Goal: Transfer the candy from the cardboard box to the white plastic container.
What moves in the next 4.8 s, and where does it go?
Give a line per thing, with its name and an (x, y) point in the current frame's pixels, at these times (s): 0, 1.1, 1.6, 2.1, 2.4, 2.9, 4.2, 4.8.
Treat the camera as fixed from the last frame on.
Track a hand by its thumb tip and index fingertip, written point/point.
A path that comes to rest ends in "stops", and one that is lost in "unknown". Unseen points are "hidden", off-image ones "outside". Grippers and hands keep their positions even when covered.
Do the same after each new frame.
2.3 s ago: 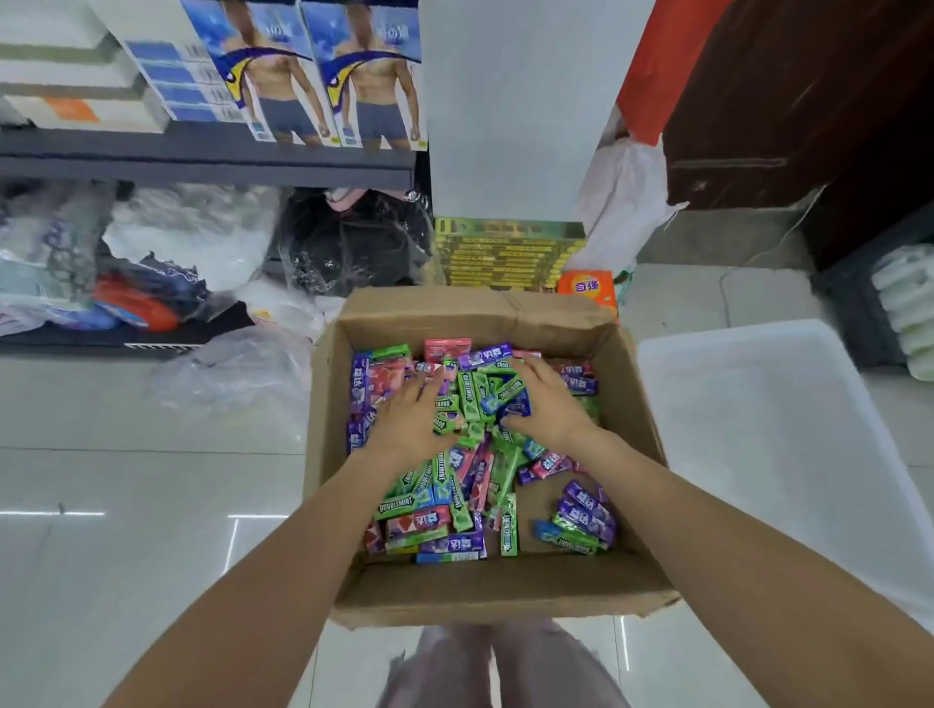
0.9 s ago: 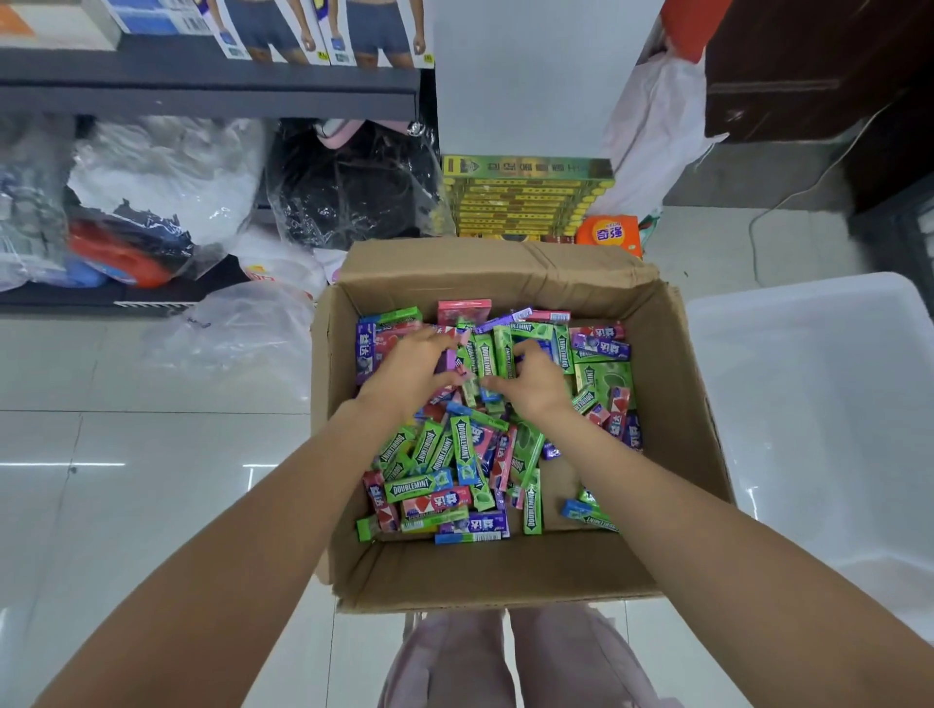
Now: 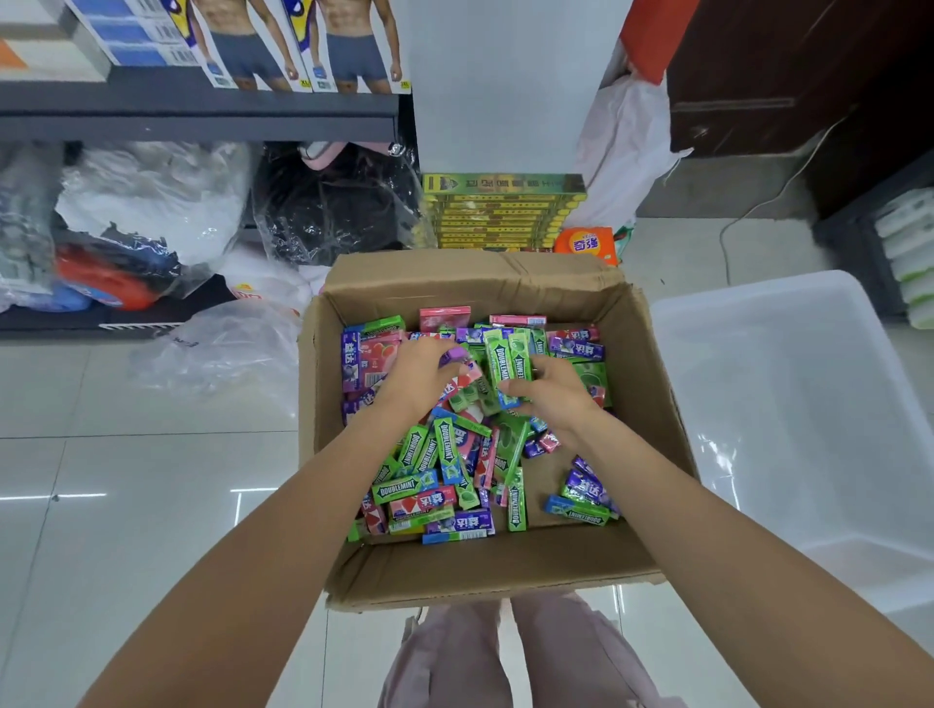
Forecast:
bunch of green and purple gum sticks: (492, 365) (720, 367) (706, 369) stops
bunch of blue gum pack and green sticks: hidden (507, 370) (507, 370) (507, 370) (507, 370) (496, 377) (512, 344) (763, 335)
left hand: (463, 363)/(459, 356) (715, 381)/(686, 352) (754, 356)/(755, 345) (514, 366)/(519, 358) (471, 395)/(448, 344) (470, 392)/(443, 337) (498, 338)/(486, 317) (794, 334)/(778, 315)
right hand: (497, 387)/(525, 360) (734, 376)/(731, 358) (763, 362)/(744, 343) (572, 352)/(555, 347) (517, 379)/(526, 340) (498, 374)/(528, 366) (533, 341)/(534, 341) (829, 340)/(816, 307)

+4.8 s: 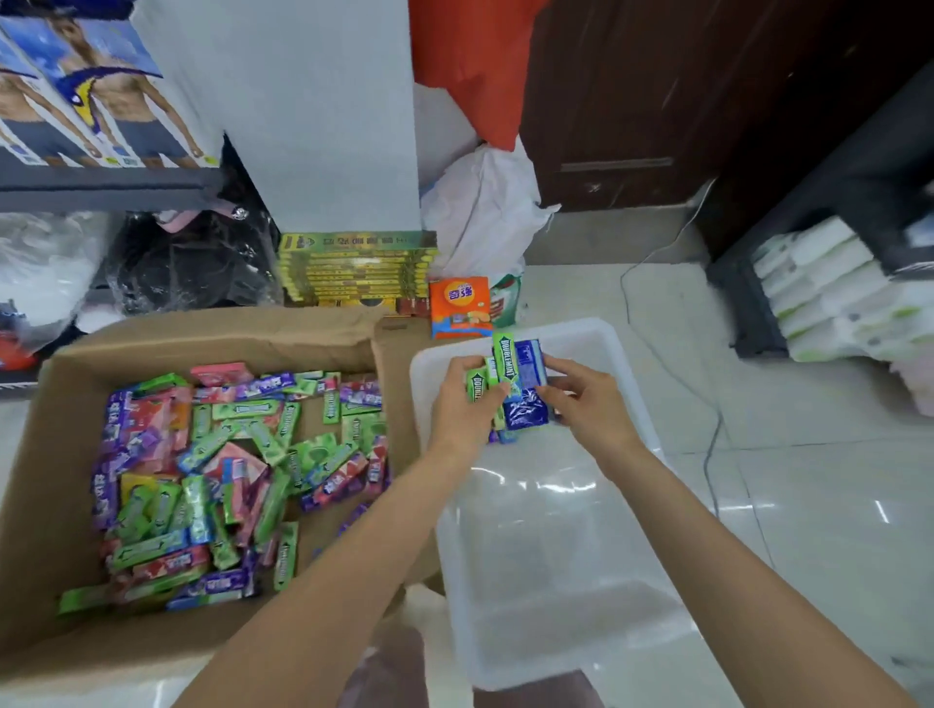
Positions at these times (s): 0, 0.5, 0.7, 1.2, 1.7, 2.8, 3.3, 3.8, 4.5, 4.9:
bunch of blue gum pack and green sticks: (511, 381) (519, 401) (522, 404) (534, 395) stops
bunch of green gum box and sticks: hidden hidden hidden hidden (264, 470) (286, 475) (261, 449) (462, 386) (525, 427) (525, 427)
left hand: (504, 382)/(489, 364) (507, 411)/(491, 380) (504, 407)/(497, 383) (293, 397)/(299, 383) (225, 467)/(213, 419) (249, 491)/(226, 440) (219, 439)/(215, 411) (444, 365)/(435, 349) (489, 406)/(483, 386) (328, 396)/(332, 381)
right hand: (539, 385)/(533, 355) (552, 407)/(541, 386) (549, 407)/(542, 380) (352, 368)/(334, 365) (243, 453)/(260, 415) (289, 460)/(286, 446) (270, 421)/(272, 418) (487, 349)/(479, 349) (535, 400)/(521, 380) (388, 373)/(372, 368)

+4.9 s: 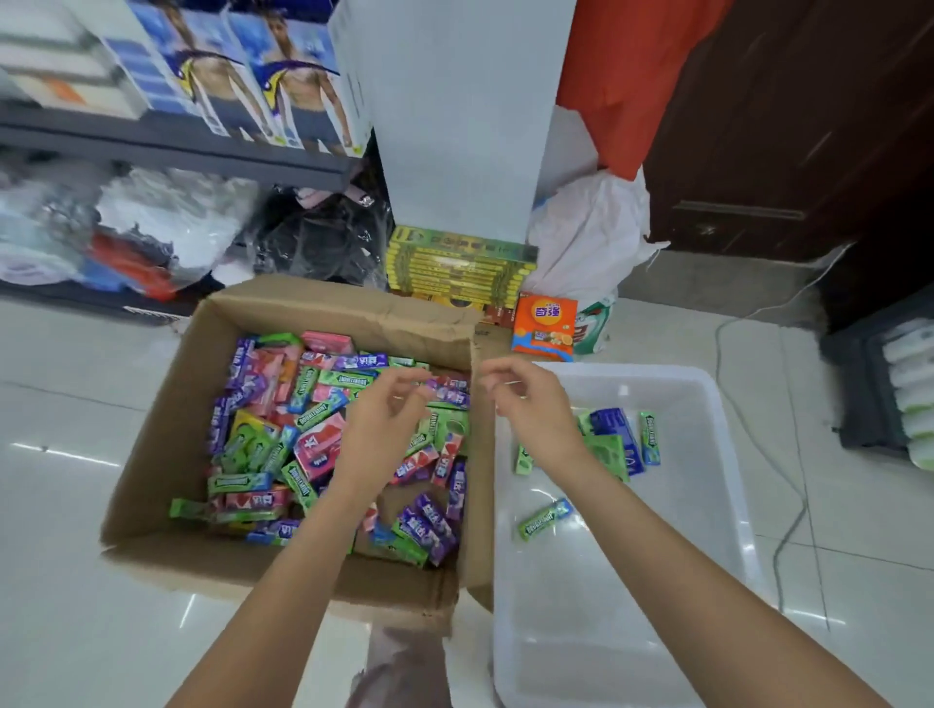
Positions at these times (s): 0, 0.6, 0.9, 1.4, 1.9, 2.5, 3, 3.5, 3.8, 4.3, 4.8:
bunch of watermelon gum pack and sticks: (323, 444) (341, 438) (345, 441) (341, 446) (331, 448) (345, 433) (546, 418) (584, 471) (575, 477) (596, 491) (596, 491)
left hand: (428, 387)/(435, 375) (336, 454)/(328, 388) (330, 451)/(326, 397) (326, 439)/(328, 403) (321, 426)/(306, 421) (309, 418)/(294, 411) (531, 408)/(534, 377) (574, 469)/(568, 452) (566, 464)/(550, 433) (394, 407)/(397, 396) (331, 408)/(329, 344)
right hand: (487, 378)/(472, 371) (355, 434)/(378, 388) (353, 428)/(367, 402) (337, 427)/(355, 403) (328, 442)/(343, 423) (345, 429)/(367, 423) (562, 410)/(580, 389) (608, 466)/(614, 454) (600, 468)/(607, 434) (461, 400)/(447, 380) (357, 404)/(365, 354)

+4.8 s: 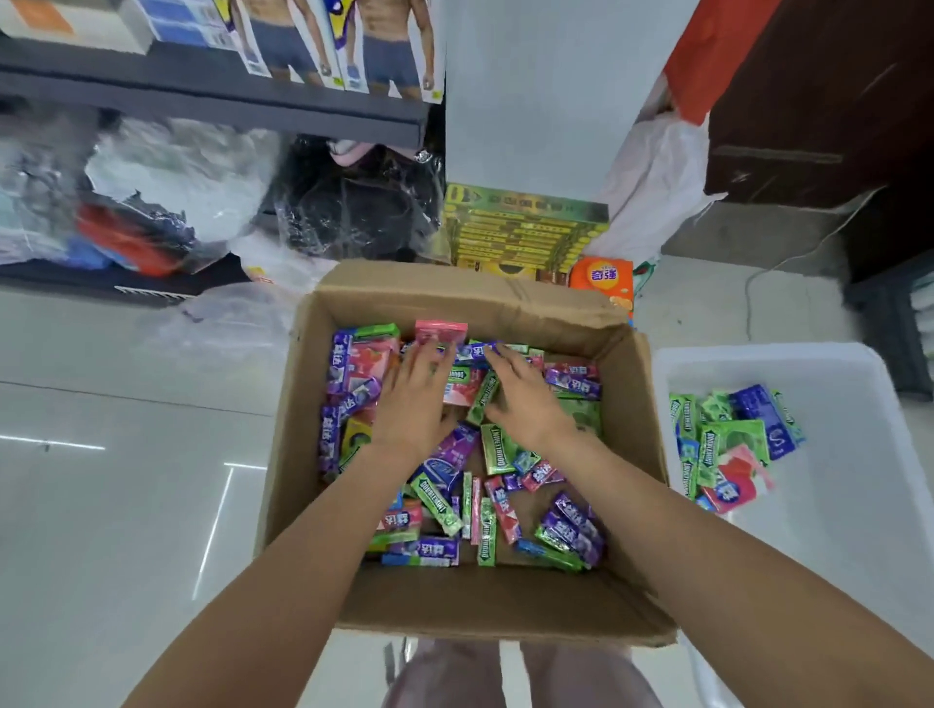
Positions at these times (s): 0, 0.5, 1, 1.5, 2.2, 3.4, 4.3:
bunch of pink, purple and green gum sticks: (473, 365) (473, 376) (472, 388) (474, 402) (644, 405) (783, 567) hidden
bunch of pink gum pack and green sticks: hidden hidden hidden hidden hidden (576, 441) (460, 388)
left hand: (457, 410)/(450, 337) (443, 404)/(454, 350) (420, 399)/(440, 348) (423, 414)/(446, 382) (606, 375)/(608, 354) (686, 436)/(687, 417) (422, 387)/(442, 354)
right hand: (487, 404)/(487, 345) (494, 394)/(492, 342) (477, 405)/(498, 359) (469, 403)/(495, 392) (654, 394)/(653, 385) (730, 423)/(711, 411) (501, 437)/(494, 392)

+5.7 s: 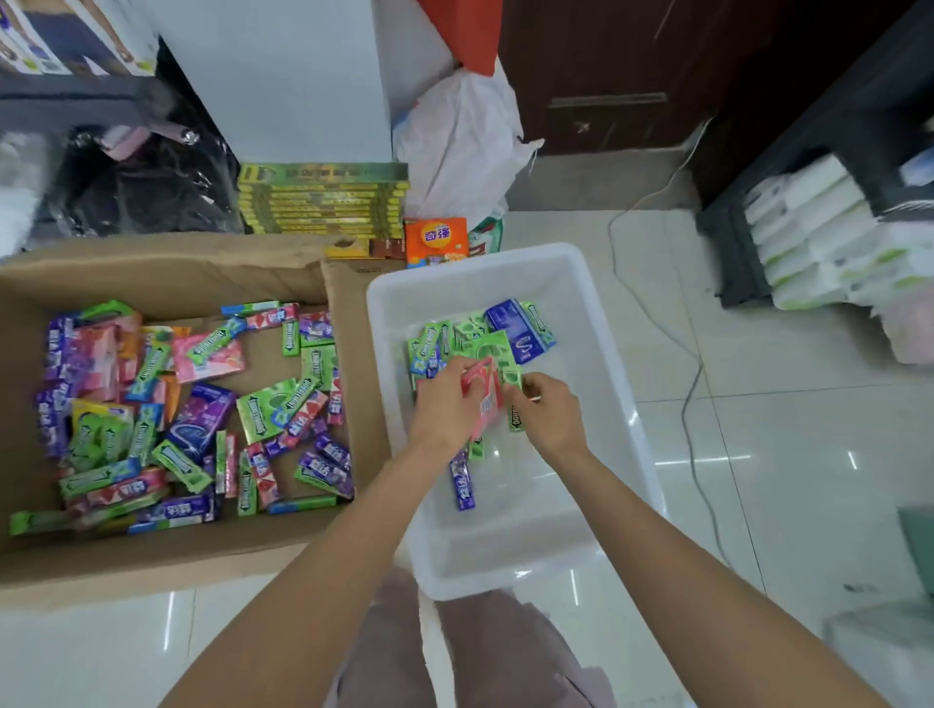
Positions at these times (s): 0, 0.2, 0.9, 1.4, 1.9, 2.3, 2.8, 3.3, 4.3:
bunch of pink gum pack and green sticks: (489, 391) (500, 413) (497, 461) stops
bunch of pink gum pack and red and green sticks: (209, 350) (209, 350) (209, 350) (220, 345) (232, 350) (205, 358) (196, 356) (378, 342) (476, 463)
left hand: (477, 374)/(479, 357) (479, 402)/(480, 389) (279, 336)/(285, 317) (199, 372)/(195, 318) (210, 365)/(192, 319) (170, 358)/(145, 325) (135, 347)/(140, 337) (343, 341)/(361, 339) (401, 372)/(409, 353)
right hand: (507, 383)/(517, 405) (521, 407)/(524, 417) (331, 319)/(317, 305) (240, 349)/(254, 309) (255, 345)/(286, 307) (237, 371)/(245, 328) (199, 357)/(232, 337) (377, 342)/(378, 330) (443, 377)/(432, 365)

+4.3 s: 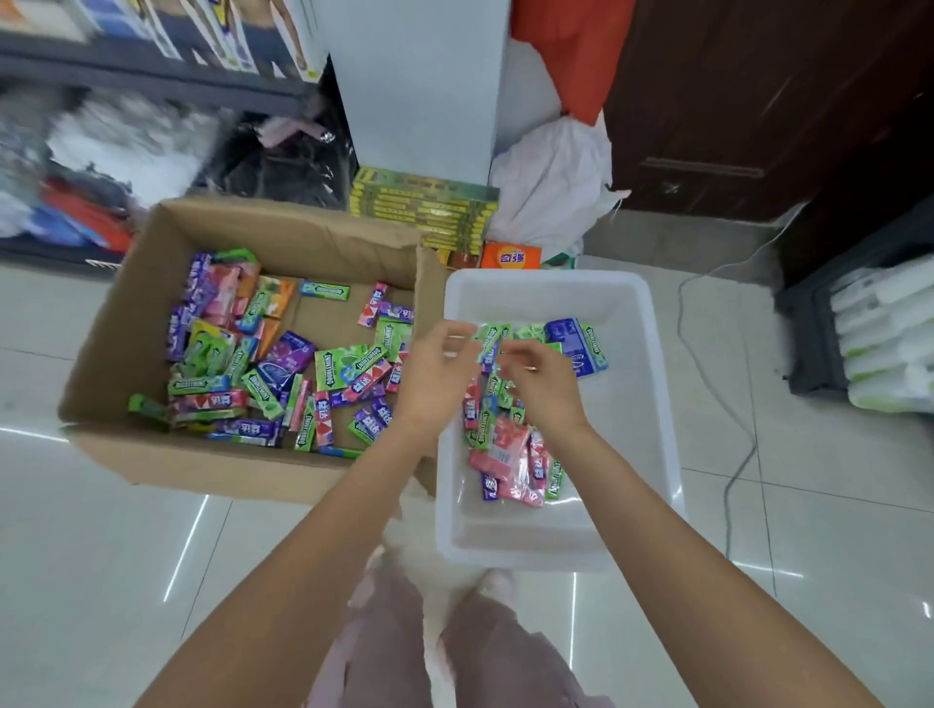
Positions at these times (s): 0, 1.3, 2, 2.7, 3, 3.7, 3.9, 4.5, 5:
bunch of green gum box and sticks: (349, 366) (340, 353) (302, 294) (531, 410) (509, 414) stops
bunch of pink gum packs and purple stick: hidden (214, 289) (214, 289) (214, 289) (214, 289) (225, 285) (239, 291) (239, 290) (272, 299)
left hand: (468, 342)/(479, 328) (316, 355)/(317, 333) (283, 284)/(279, 258) (526, 403)/(519, 381) (489, 362)/(496, 341) (213, 291)/(222, 271) (225, 303)/(222, 261) (212, 303)/(216, 263) (234, 306)/(243, 260)
right hand: (502, 359)/(494, 347) (335, 353)/(349, 318) (314, 296)/(328, 257) (539, 424)/(537, 393) (522, 391)/(513, 367) (254, 304)/(264, 295) (231, 298)/(251, 277) (218, 283)/(230, 280) (259, 297)/(264, 298)

